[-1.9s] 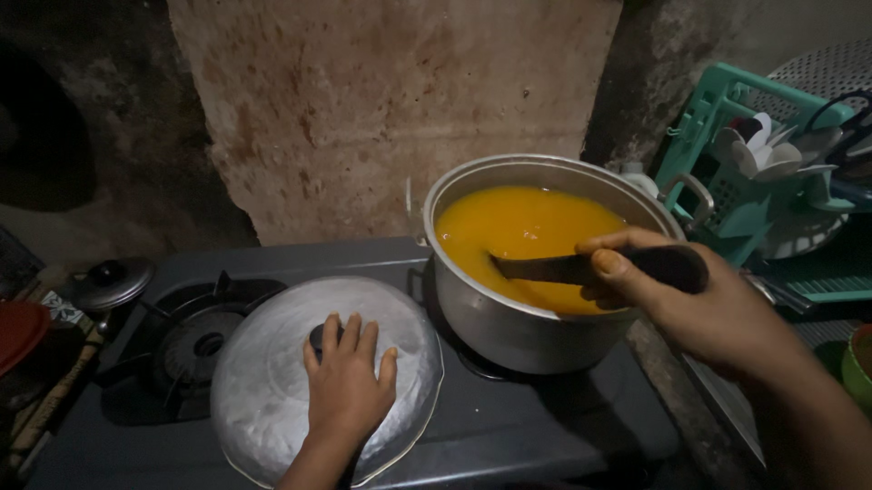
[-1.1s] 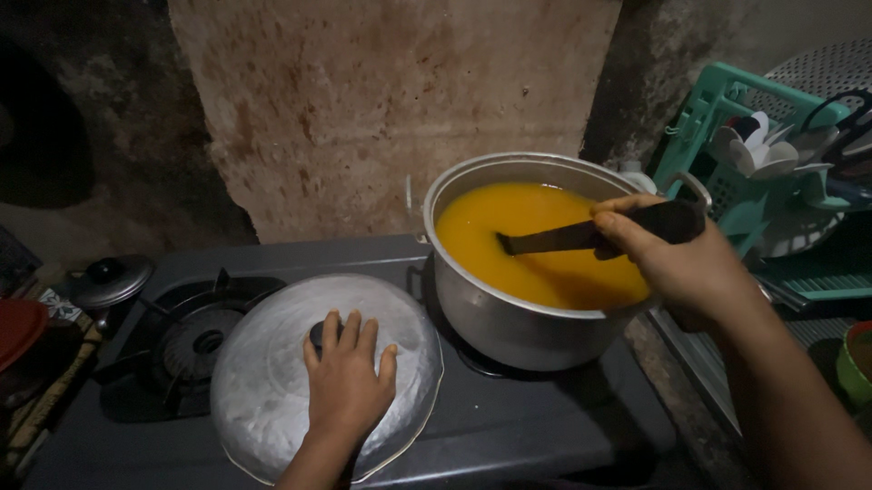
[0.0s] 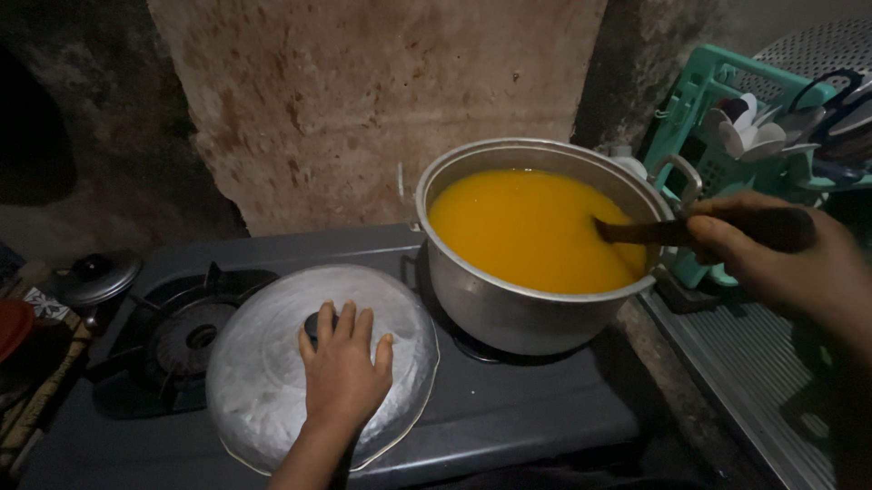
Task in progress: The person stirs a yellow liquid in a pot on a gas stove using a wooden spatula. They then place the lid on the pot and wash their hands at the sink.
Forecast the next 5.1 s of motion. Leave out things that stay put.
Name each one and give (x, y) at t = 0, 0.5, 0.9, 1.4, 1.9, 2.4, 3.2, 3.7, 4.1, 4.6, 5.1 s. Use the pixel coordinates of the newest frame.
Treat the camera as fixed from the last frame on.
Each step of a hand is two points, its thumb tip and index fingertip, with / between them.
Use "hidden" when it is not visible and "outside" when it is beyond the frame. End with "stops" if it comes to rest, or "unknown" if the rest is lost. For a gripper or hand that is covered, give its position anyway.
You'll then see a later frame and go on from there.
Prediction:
dark wooden spatula: (674, 233) (643, 248) (596, 260) (580, 274) (629, 256) (677, 243) (632, 253) (584, 273) (589, 278) (616, 273) (591, 270)
left hand: (385, 340)/(365, 311) (384, 341)/(364, 312) (383, 340)/(365, 313) (384, 339)/(364, 312) (384, 340)/(365, 313) (385, 340)/(366, 311) (384, 340)/(363, 310) (382, 340)/(364, 311) (383, 342)/(364, 309) (357, 295)/(344, 295) (357, 293)/(349, 297)
right hand: (702, 227)/(698, 222) (666, 249)/(655, 240) (616, 260)/(615, 254) (612, 272)/(602, 264) (660, 246)/(652, 241) (705, 239)/(700, 231) (652, 257)/(639, 248) (606, 275)/(594, 264) (628, 273)/(616, 261) (665, 285)/(667, 262) (628, 292)/(612, 259)

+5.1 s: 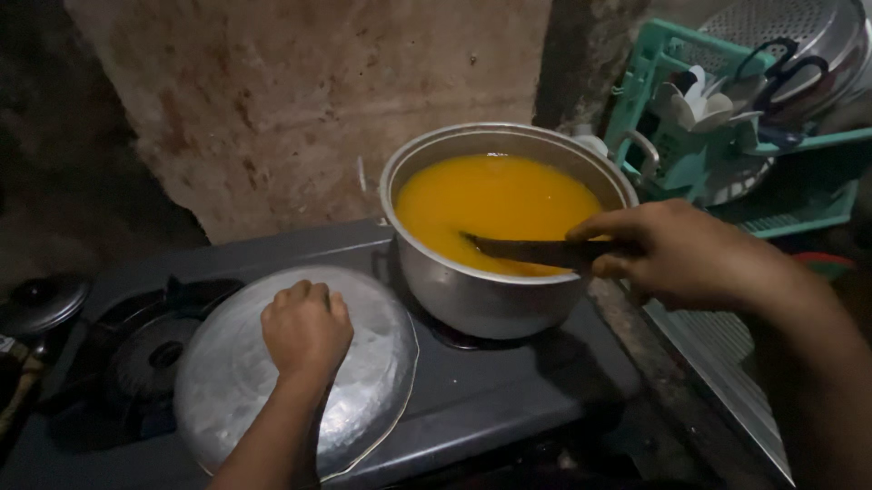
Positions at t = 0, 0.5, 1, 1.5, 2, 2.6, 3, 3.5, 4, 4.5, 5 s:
dark wooden spatula: (565, 253) (622, 228) (630, 199) (593, 229) (556, 254) (551, 256) (590, 240) (610, 226) (590, 235) (548, 251) (530, 252)
left hand: (333, 296)/(325, 300) (336, 298)/(327, 296) (334, 300)/(324, 296) (334, 298)/(325, 296) (333, 298)/(323, 294) (333, 298)/(324, 295) (331, 300)/(325, 299) (338, 299)/(328, 301) (339, 299)/(328, 299) (341, 299)/(329, 299) (394, 322)/(368, 298)
right hand: (602, 272)/(585, 241) (655, 235)/(641, 218) (659, 172)/(661, 180) (594, 220)/(596, 222) (563, 246)/(557, 246) (563, 249)/(557, 243) (600, 229)/(601, 225) (619, 221)/(621, 213) (595, 234)/(600, 221) (554, 250)/(554, 240) (539, 260)/(538, 252)

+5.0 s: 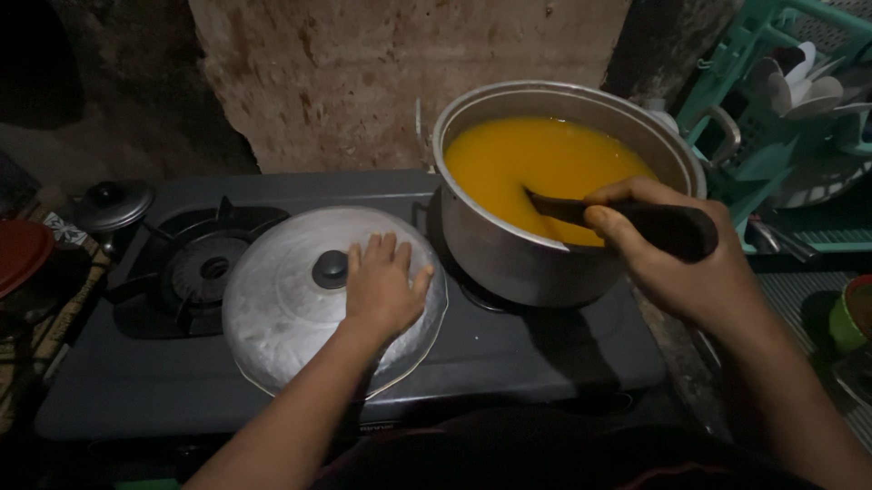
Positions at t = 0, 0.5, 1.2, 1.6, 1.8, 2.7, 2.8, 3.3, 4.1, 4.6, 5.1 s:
dark wooden spatula: (589, 214) (645, 209) (628, 227) (576, 223) (571, 220) (687, 197) (690, 196) (637, 195) (584, 201) (616, 179) (694, 186)
right hand: (599, 223)/(597, 215) (655, 196)/(653, 195) (640, 212)/(640, 208) (585, 207)/(586, 206) (582, 208)/(587, 209) (699, 181)/(706, 180) (703, 185)/(710, 183) (644, 191)/(648, 185) (595, 197)/(587, 194) (627, 172)/(626, 165) (707, 172)/(709, 165)

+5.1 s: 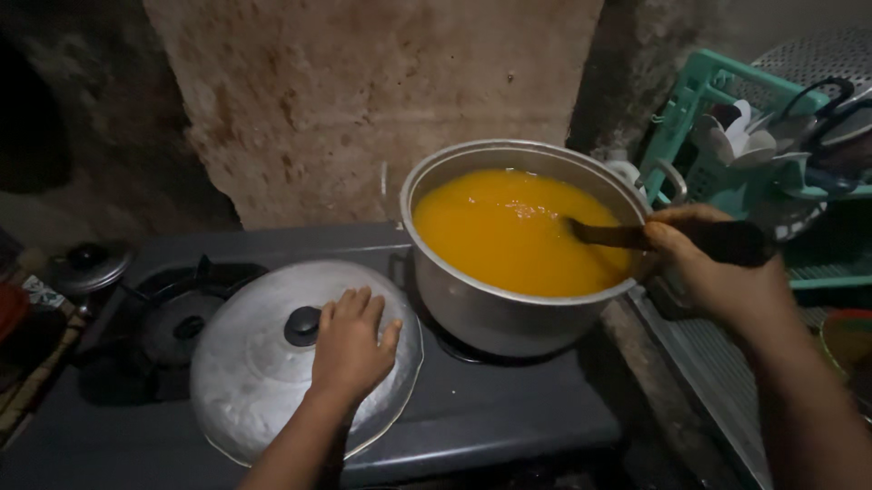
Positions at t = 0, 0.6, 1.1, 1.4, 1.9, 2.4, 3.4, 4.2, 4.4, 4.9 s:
dark wooden spatula: (640, 238) (606, 241) (568, 252) (544, 257) (551, 262) (604, 252) (623, 247) (548, 258) (535, 261) (540, 264)
right hand: (649, 226)/(652, 218) (614, 236)/(614, 233) (571, 245)/(573, 248) (547, 248)/(548, 247) (560, 253)/(566, 254) (622, 246)/(618, 244) (629, 247)/(638, 243) (548, 256)/(551, 256) (537, 259)/(541, 258) (548, 263)/(548, 261)

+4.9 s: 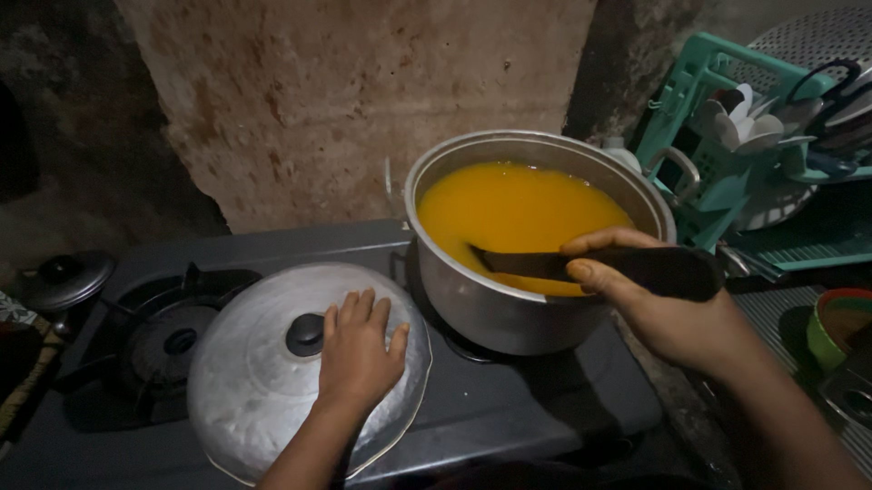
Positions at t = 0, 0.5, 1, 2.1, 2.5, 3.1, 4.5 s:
dark wooden spatula: (564, 267) (606, 255) (650, 245) (590, 251) (562, 261) (560, 262) (650, 236)
right hand: (574, 266)/(571, 262) (612, 249)/(613, 245) (661, 243)/(664, 239) (596, 256)/(599, 255) (566, 261)/(563, 261) (564, 258)/(566, 258) (661, 234)/(667, 226)

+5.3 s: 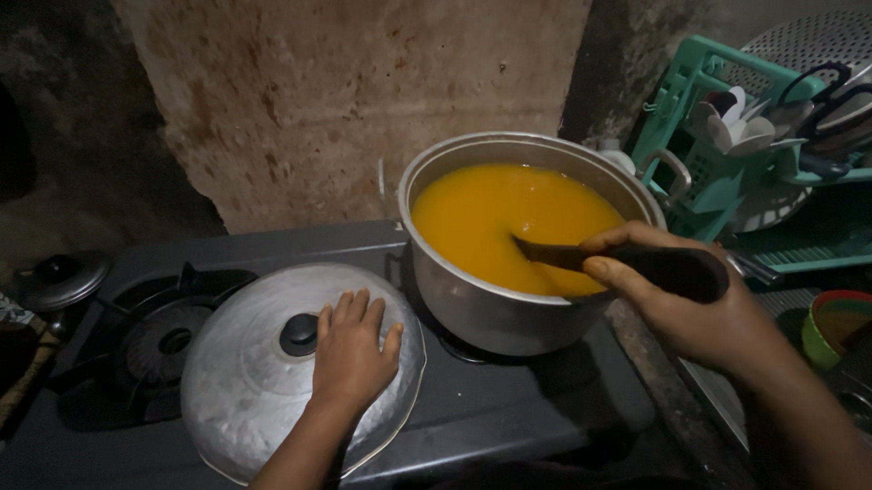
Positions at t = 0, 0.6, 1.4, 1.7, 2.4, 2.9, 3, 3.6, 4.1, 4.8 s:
dark wooden spatula: (583, 259) (564, 274) (595, 264) (623, 254) (646, 241) (630, 246) (620, 248) (577, 259) (568, 270) (599, 262)
right hand: (588, 260)/(588, 258) (567, 268)/(566, 268) (603, 255)/(605, 254) (634, 250)/(631, 244) (653, 243)/(659, 237) (636, 246)/(640, 238) (629, 250)/(630, 243) (584, 259)/(583, 256) (571, 263)/(575, 262) (612, 249)/(606, 244)

